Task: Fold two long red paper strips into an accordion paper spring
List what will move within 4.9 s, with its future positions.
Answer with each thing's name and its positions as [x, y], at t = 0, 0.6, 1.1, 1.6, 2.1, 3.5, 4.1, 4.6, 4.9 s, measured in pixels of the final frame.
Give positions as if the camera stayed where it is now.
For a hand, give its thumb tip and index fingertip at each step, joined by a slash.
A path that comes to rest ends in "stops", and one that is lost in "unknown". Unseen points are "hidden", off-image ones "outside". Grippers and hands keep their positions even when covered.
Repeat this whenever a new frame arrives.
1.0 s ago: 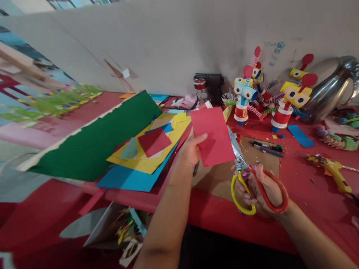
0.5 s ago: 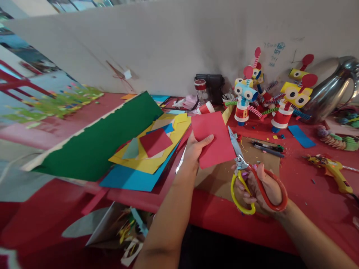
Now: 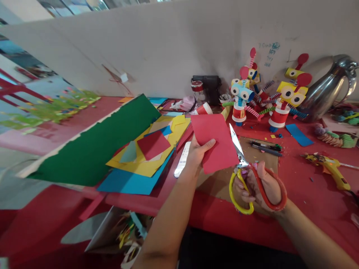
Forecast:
scissors with red and yellow handles: [244, 164] [248, 163] [248, 165] [248, 162] [255, 156] [290, 173] [288, 177] stops
long red paper strip: [216, 142] [221, 144] [221, 153] [222, 150] [213, 141] [194, 124] [241, 195] [247, 197] [245, 196]
long red paper strip: hidden hidden hidden hidden hidden [169, 120] [185, 133] stops
left hand: [217, 139]/[207, 126] [224, 148]/[213, 130] [215, 134]/[211, 129] [219, 139]/[213, 128] [207, 133]/[200, 125] [181, 119]/[179, 115] [252, 216]/[246, 217] [183, 196]/[185, 188] [190, 185]/[185, 172]
right hand: [261, 160]/[243, 188] [265, 160]/[243, 179] [259, 163]/[238, 176] [261, 162]/[239, 173] [256, 160]/[245, 159] [293, 181]/[287, 168] [264, 211]/[256, 198] [271, 217]/[257, 197] [272, 218]/[257, 198]

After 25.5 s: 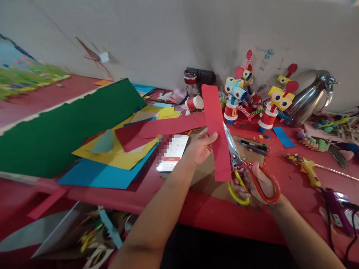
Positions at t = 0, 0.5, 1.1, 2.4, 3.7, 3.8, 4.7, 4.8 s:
long red paper strip: [217, 133] [214, 137] [221, 141] [220, 150] [225, 160] [225, 161] [229, 170] [230, 170]
left hand: [219, 134]/[218, 129] [215, 129]/[212, 127] [220, 131]/[218, 130] [221, 134]/[220, 135] [221, 132]/[220, 132] [219, 130]/[218, 131] [227, 139]/[226, 140] [227, 139]/[225, 137]
right hand: [255, 161]/[234, 178] [255, 162]/[236, 179] [255, 159]/[236, 175] [255, 160]/[238, 176] [251, 159]/[232, 171] [250, 160]/[230, 170] [255, 158]/[236, 171] [254, 158]/[235, 170]

